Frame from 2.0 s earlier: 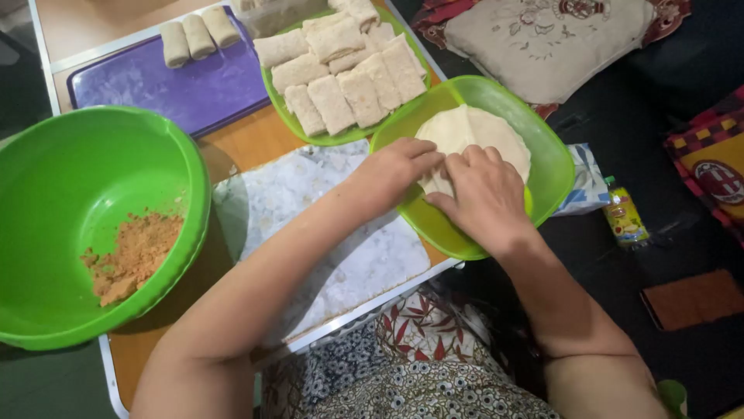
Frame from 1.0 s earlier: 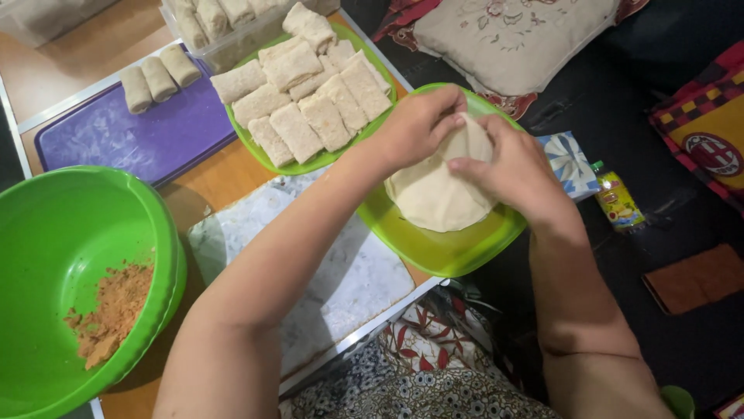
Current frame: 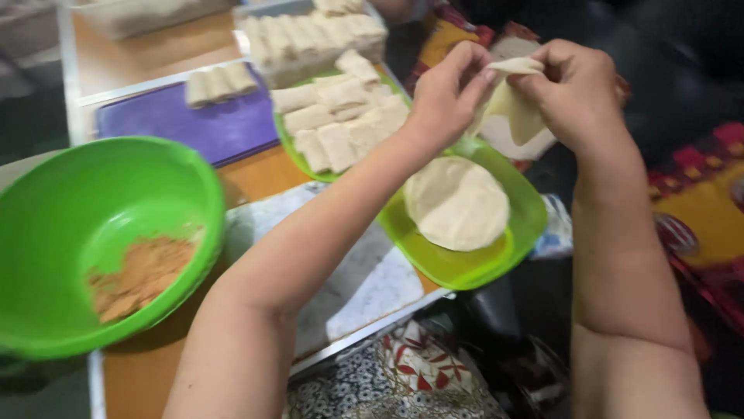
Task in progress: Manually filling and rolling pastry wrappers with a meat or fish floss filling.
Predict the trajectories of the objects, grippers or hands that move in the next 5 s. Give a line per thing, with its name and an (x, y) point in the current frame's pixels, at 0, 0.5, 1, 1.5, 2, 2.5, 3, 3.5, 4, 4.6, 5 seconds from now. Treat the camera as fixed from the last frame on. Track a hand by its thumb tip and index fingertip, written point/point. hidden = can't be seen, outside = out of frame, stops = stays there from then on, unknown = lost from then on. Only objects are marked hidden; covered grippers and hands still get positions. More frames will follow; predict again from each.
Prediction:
thin round pastry wrapper: (509, 102) (341, 274) (336, 272) (334, 272) (334, 276) (334, 271) (331, 268) (334, 270) (332, 270) stops
left hand: (493, 71)/(484, 65) (322, 252)/(318, 248) (303, 238)/(304, 224) (294, 237)/(299, 238) (308, 247)/(297, 230) (310, 249)/(305, 244) (283, 232)/(290, 227) (294, 242)/(293, 227) (291, 240)/(292, 229) stops
right hand: (515, 78)/(522, 72) (354, 249)/(353, 242) (315, 240)/(328, 230) (317, 248)/(320, 225) (317, 238)/(324, 227) (321, 230)/(321, 219) (333, 215)/(324, 209) (327, 229)/(333, 221) (325, 226)/(324, 216) (323, 214)/(318, 205) (316, 226)/(315, 221)

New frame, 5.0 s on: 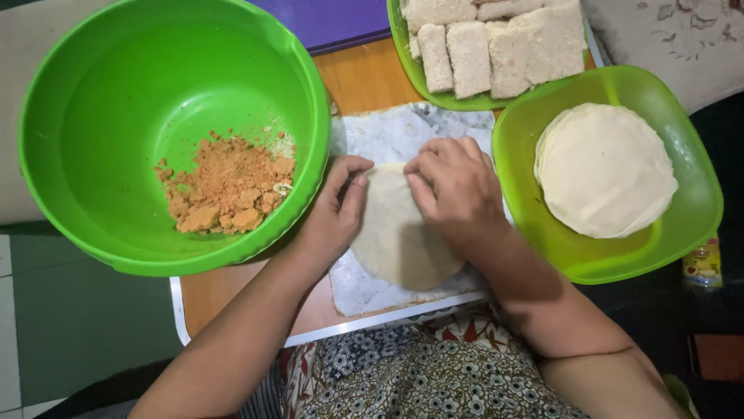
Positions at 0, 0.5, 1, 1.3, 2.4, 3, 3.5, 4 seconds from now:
thin round pastry wrapper: (405, 229) (409, 230) (417, 230) (416, 225) (410, 235) (406, 242) (399, 258) (399, 258)
left hand: (365, 180)/(370, 170) (374, 184)/(377, 178) (369, 182)/(373, 175) (364, 176)/(369, 170) (401, 211)/(392, 168) (400, 204)/(396, 168) (401, 186)/(395, 142) (382, 194)/(404, 167)
right hand: (411, 179)/(411, 173) (419, 188)/(422, 179) (422, 186)/(424, 169) (437, 173)/(437, 155) (422, 186)/(418, 164) (433, 164)/(431, 151) (232, 201)/(211, 190) (226, 230)/(167, 202)

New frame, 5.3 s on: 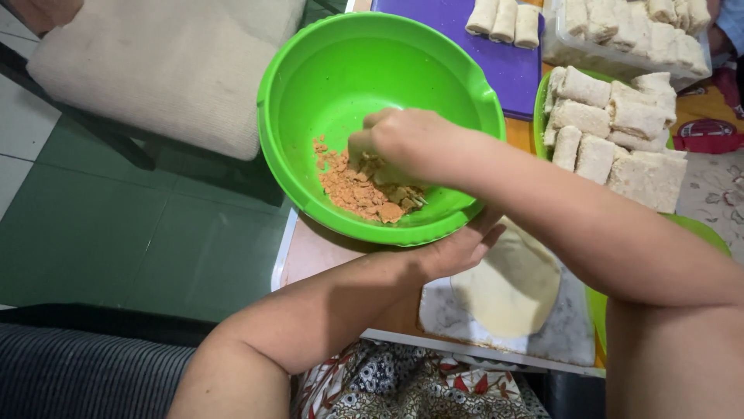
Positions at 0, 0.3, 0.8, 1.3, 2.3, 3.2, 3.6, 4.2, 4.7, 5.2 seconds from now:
small portion of orange floss filling: hidden hidden hidden hidden (497, 264) (487, 266) (483, 269) (480, 268) (484, 272) (501, 267)
left hand: (502, 230)/(516, 192) (503, 231)/(509, 204) (500, 230)/(515, 200) (505, 231)/(512, 221) (487, 244)/(504, 227) (480, 289)/(480, 265) (475, 278)/(474, 264) (476, 279)/(473, 268) (474, 284)/(475, 263) (477, 284)/(485, 250)
right hand: (383, 183)/(358, 157) (376, 174)/(368, 170) (353, 154)/(352, 145) (356, 155)/(344, 145) (494, 269)/(500, 246) (489, 272)/(498, 255) (492, 281)/(492, 260) (491, 274)/(498, 263) (491, 287)/(497, 261) (512, 269)/(520, 246)

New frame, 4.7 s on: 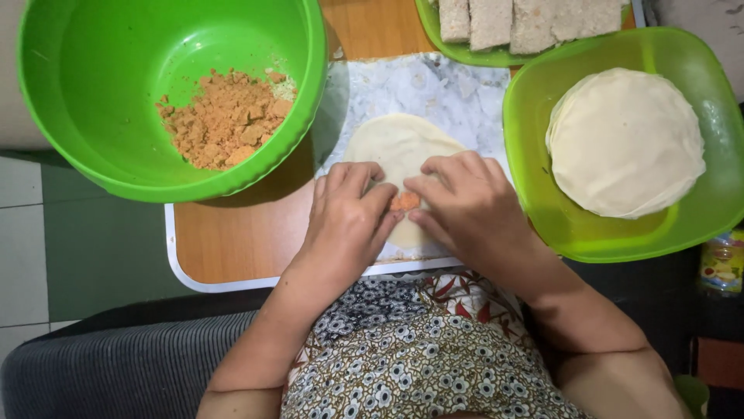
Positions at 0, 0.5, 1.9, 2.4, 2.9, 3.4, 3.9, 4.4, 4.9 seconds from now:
thin round pastry wrapper: (402, 175) (402, 175) (429, 165) (427, 165) (422, 165) (421, 171) (423, 171) (423, 172) (417, 170)
small portion of orange floss filling: (405, 201) (414, 187) stops
left hand: (399, 218)/(394, 194) (397, 218)/(396, 176) (446, 113)/(451, 87) (442, 104)/(447, 81) (440, 108)/(448, 84) (449, 120)/(449, 103) (443, 113)/(444, 99) (437, 112)/(439, 93) (433, 114)/(442, 72)
right hand: (415, 217)/(412, 186) (437, 189)/(438, 158) (457, 118)/(456, 83) (466, 113)/(468, 86) (455, 116)/(459, 83) (450, 116)/(465, 87) (464, 121)/(471, 90) (464, 123)/(471, 83) (454, 131)/(476, 86)

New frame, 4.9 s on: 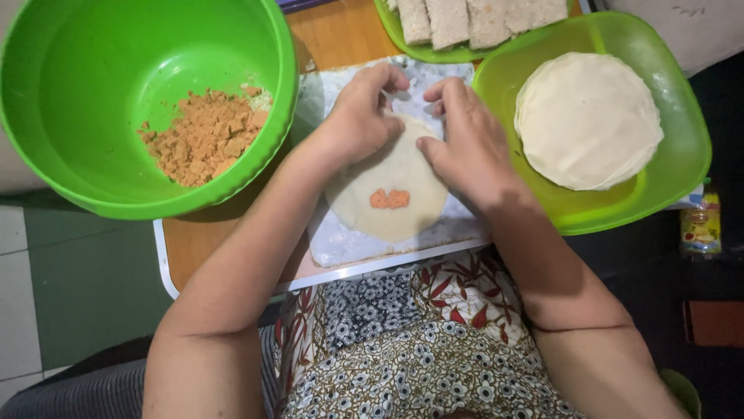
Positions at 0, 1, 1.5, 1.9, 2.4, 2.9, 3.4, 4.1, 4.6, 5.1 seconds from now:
thin round pastry wrapper: (388, 180) (365, 170) (372, 162) (378, 167) (383, 167) (392, 161) (391, 159) (388, 154) (390, 160) (358, 164)
left hand: (400, 131)/(403, 92) (359, 239)/(350, 222) (360, 200)/(355, 199) (358, 202)/(354, 187) (417, 250)/(421, 210) (416, 232)/(415, 214) (413, 233)/(420, 198) (403, 157)/(402, 137) (382, 157)/(382, 129) (393, 250)/(386, 199)
right hand: (418, 142)/(431, 101) (390, 226)/(381, 212) (392, 198)/(384, 188) (399, 195)/(390, 180) (430, 183)/(428, 159) (453, 215)/(449, 200) (450, 207)/(438, 193) (406, 217)/(398, 202) (405, 213)/(392, 197) (399, 204)/(392, 181)

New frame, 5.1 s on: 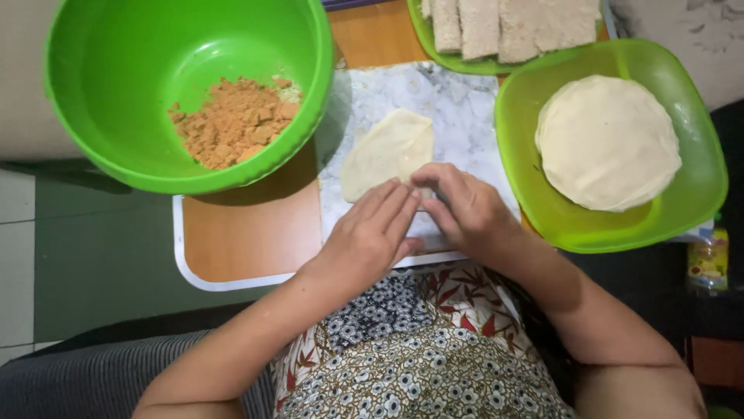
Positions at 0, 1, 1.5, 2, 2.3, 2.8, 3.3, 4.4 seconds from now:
thin round pastry wrapper: (389, 157) (394, 182) (405, 160) (414, 157) (422, 148) (425, 152) stops
left hand: (416, 245)/(415, 193) (369, 212)/(340, 171) (395, 202)/(393, 189) (417, 223)/(416, 195) (425, 229)/(422, 190) (390, 135)/(384, 119) (402, 122)/(402, 108) (404, 130)/(398, 122)
right hand: (427, 200)/(423, 176) (364, 169)/(367, 159) (413, 164)/(412, 155) (430, 170)/(425, 160) (439, 191)/(423, 160) (419, 201)/(419, 170) (412, 208)/(412, 181) (412, 212)/(413, 185)

